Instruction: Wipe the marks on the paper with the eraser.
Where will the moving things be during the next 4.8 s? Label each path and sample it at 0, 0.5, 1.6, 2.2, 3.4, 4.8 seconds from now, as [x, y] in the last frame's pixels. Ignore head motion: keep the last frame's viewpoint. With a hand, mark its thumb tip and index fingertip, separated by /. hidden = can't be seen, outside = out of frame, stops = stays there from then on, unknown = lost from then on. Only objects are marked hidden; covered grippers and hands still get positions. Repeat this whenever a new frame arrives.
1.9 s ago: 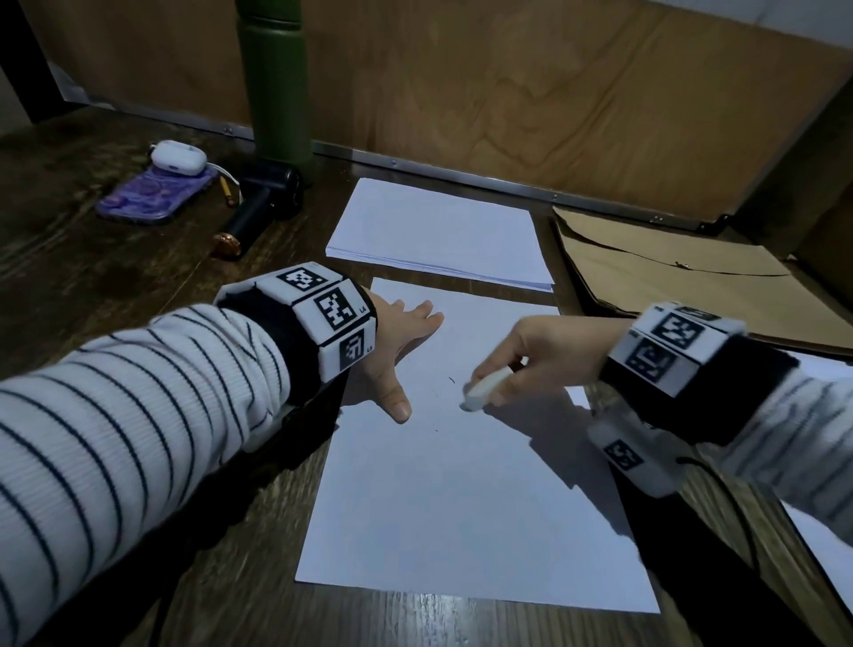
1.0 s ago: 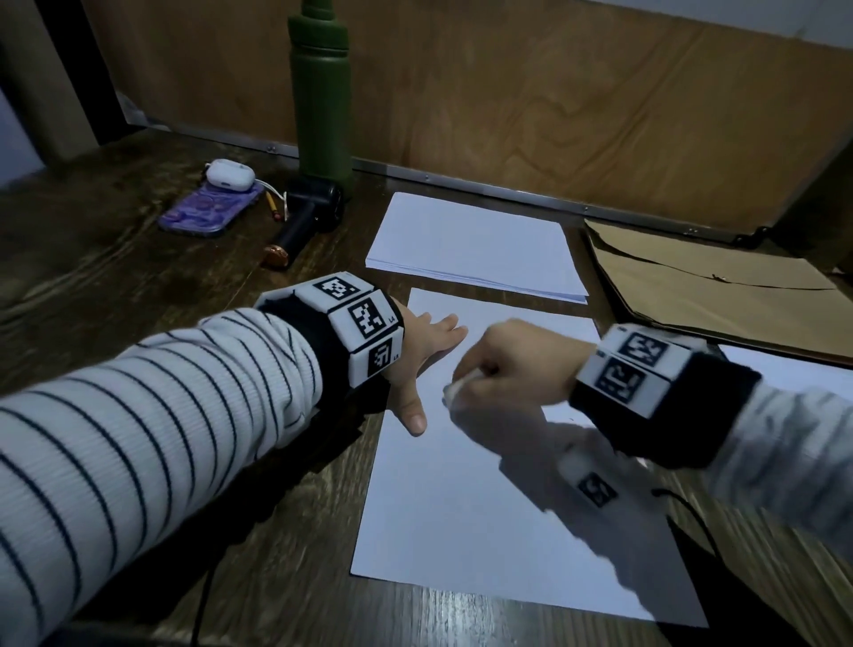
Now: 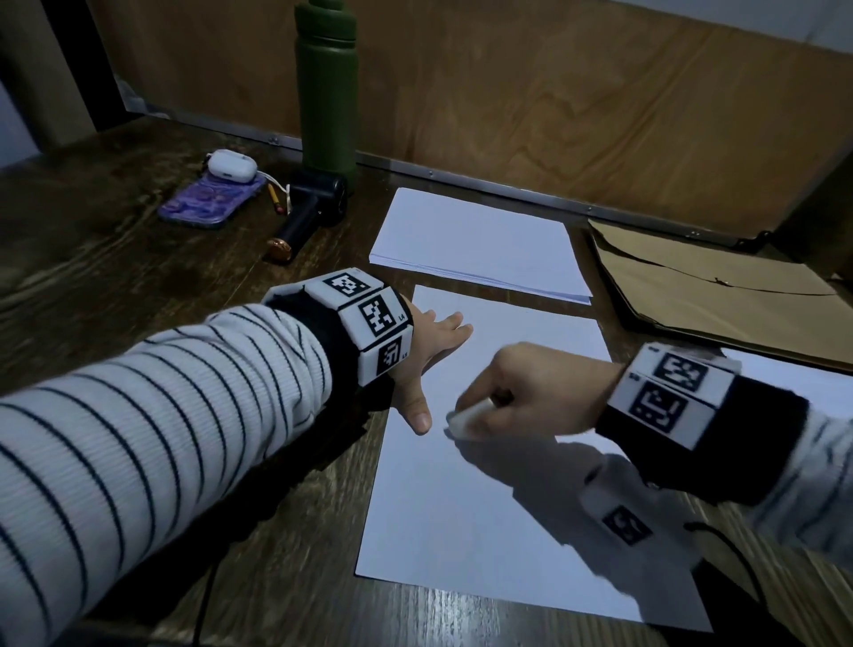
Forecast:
white eraser: [468, 418] [473, 395] [489, 412] [459, 358] [423, 388] [464, 386]
left hand: [422, 431]/[469, 318] [423, 432]/[473, 319] [422, 429]/[470, 318] [402, 434]/[459, 327] [389, 443]/[454, 330] [398, 445]/[457, 326]
right hand: [455, 424]/[466, 444] [464, 397]/[450, 399] [473, 423]/[468, 423] [456, 359]/[494, 377] [418, 391]/[424, 383] [462, 379]/[494, 387]

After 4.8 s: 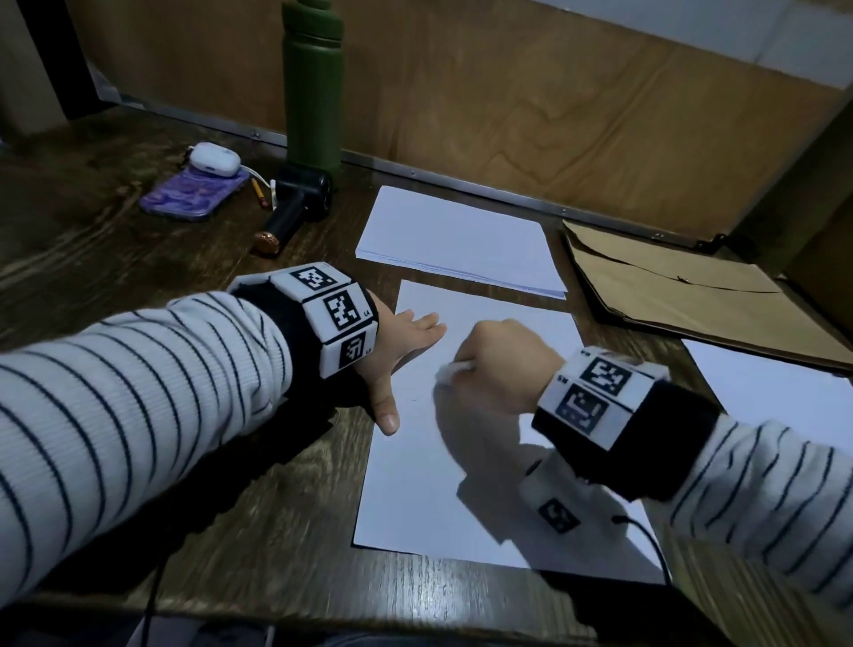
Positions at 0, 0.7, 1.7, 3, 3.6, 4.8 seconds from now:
white eraser: [452, 372] [418, 393] [498, 349] [449, 366] [425, 396] [530, 429]
left hand: [389, 430]/[442, 318] [386, 431]/[442, 320] [419, 423]/[448, 325] [415, 428]/[445, 318] [413, 433]/[442, 315] [409, 430]/[450, 326]
right hand: [449, 366]/[480, 372] [416, 391]/[451, 386] [507, 353]/[500, 356] [446, 361]/[466, 386] [423, 395]/[458, 421] [526, 421]/[514, 434]

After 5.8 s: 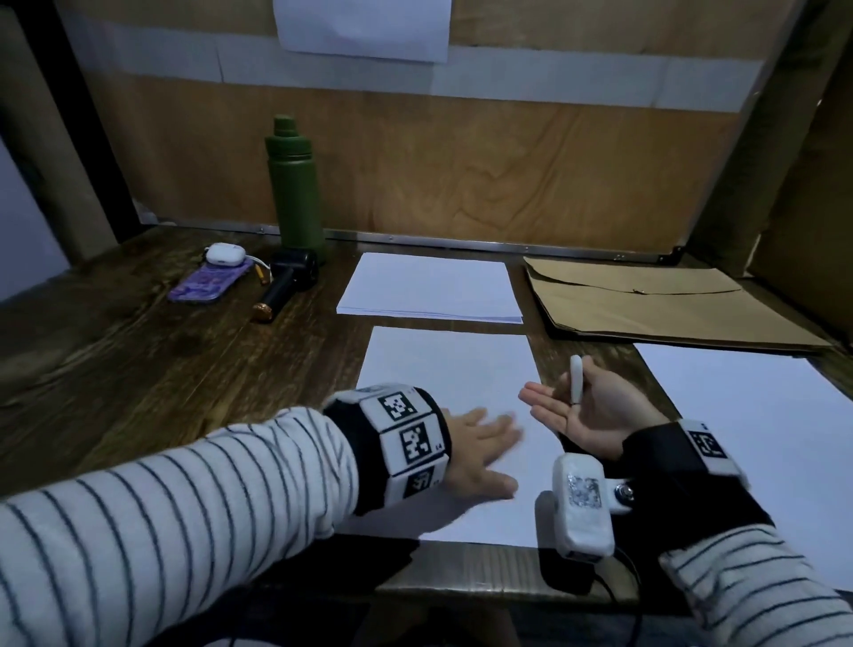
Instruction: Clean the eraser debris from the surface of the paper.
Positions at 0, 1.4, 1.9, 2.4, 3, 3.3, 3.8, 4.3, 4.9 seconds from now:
white eraser: [576, 379] [565, 357] [564, 358] [566, 358] stops
right hand: [586, 354]/[566, 381] [568, 331]/[560, 363] [565, 333]/[556, 363] [559, 345]/[558, 361] [560, 356]/[562, 371] [559, 347]/[560, 363] [559, 345]/[558, 369] [563, 341]/[560, 366] [567, 339]/[560, 366]

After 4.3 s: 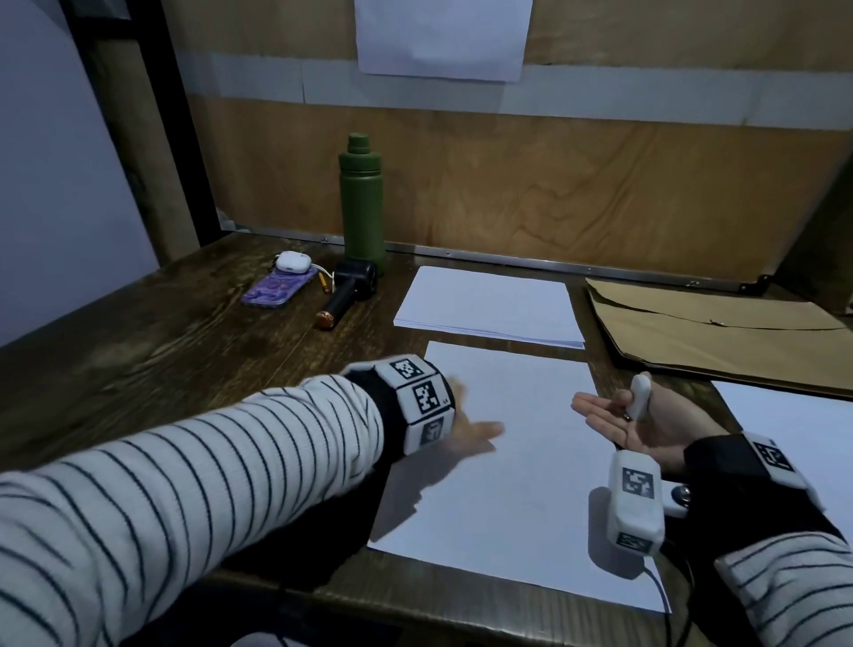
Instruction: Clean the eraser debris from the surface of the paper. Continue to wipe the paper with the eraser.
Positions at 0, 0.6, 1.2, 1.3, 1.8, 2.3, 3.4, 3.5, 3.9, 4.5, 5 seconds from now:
white eraser: [640, 396] [640, 397] [640, 397] [640, 396] [640, 398] [614, 387] [591, 387] [597, 382] [583, 396] [537, 416] [543, 415]
white paper sheet with faint marks: [513, 458] [513, 458] [513, 458] [513, 458] [513, 458] [513, 458] [514, 452] [515, 456] [517, 492] [513, 504] [513, 504]
left hand: [496, 435]/[463, 400] [431, 388]/[391, 358] [478, 458]/[477, 397] [485, 490]/[478, 423] [552, 447]/[542, 403] [472, 390]/[457, 361] [511, 359]/[505, 362] [515, 365]/[501, 366] [502, 412]/[499, 384] [502, 463]/[539, 388] [499, 466]/[538, 381]
right hand: [632, 372]/[629, 400] [636, 370]/[629, 400] [639, 370]/[629, 402] [640, 370]/[630, 402] [634, 375]/[628, 404] [614, 356]/[593, 390] [596, 383]/[600, 396] [606, 386]/[611, 394] [583, 388]/[593, 404] [539, 422]/[543, 423] [545, 412]/[555, 419]

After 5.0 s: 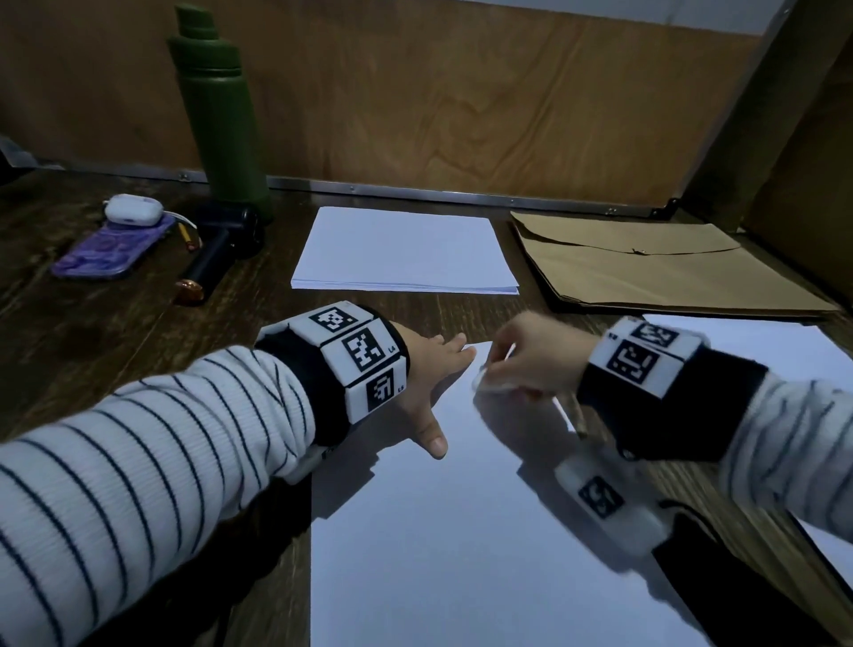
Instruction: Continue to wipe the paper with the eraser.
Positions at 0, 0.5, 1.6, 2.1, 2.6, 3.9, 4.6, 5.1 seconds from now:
white eraser: [485, 382] [498, 360] [472, 375] [461, 422] [482, 397] [513, 359] [494, 388] [511, 354]
right hand: [488, 378]/[499, 384] [492, 369]/[496, 374] [467, 379]/[478, 377] [456, 427]/[469, 426] [479, 398]/[494, 401] [506, 364]/[525, 369] [482, 389]/[510, 392] [505, 354]/[525, 359]

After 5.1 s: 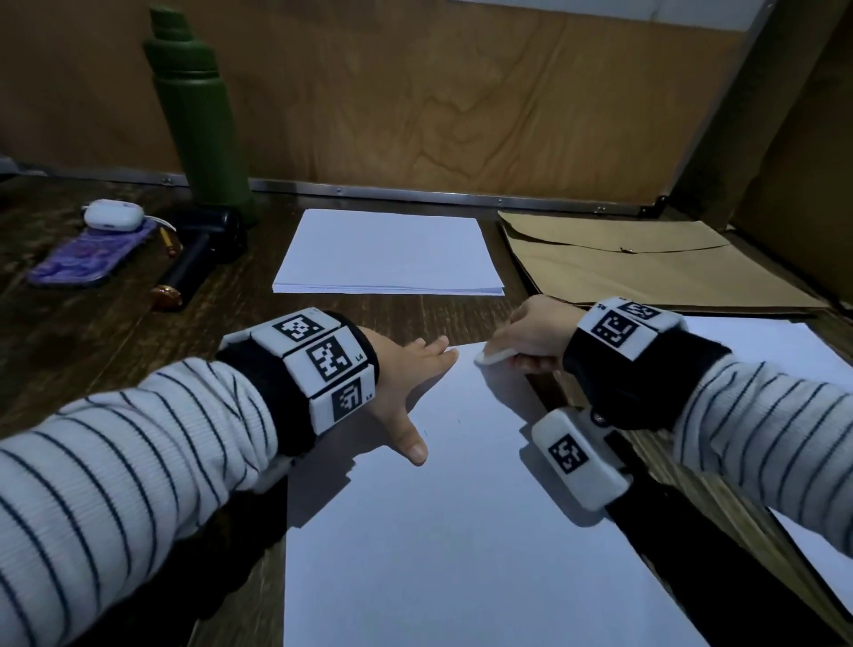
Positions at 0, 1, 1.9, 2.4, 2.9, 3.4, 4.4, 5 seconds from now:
white eraser: [493, 356] [477, 362] [421, 422] [463, 393] [485, 371] [445, 403] [474, 381] [475, 401]
left hand: [425, 462]/[456, 346] [423, 464]/[453, 339] [417, 472]/[473, 354] [444, 455]/[467, 365] [438, 469]/[463, 355] [431, 470]/[473, 355] [458, 455]/[453, 374] [456, 466]/[454, 366]
right hand: [488, 356]/[507, 362] [477, 356]/[492, 369] [413, 425]/[414, 424] [469, 384]/[498, 410] [483, 365]/[506, 383] [441, 398]/[453, 405] [464, 387]/[501, 400] [472, 399]/[509, 418]

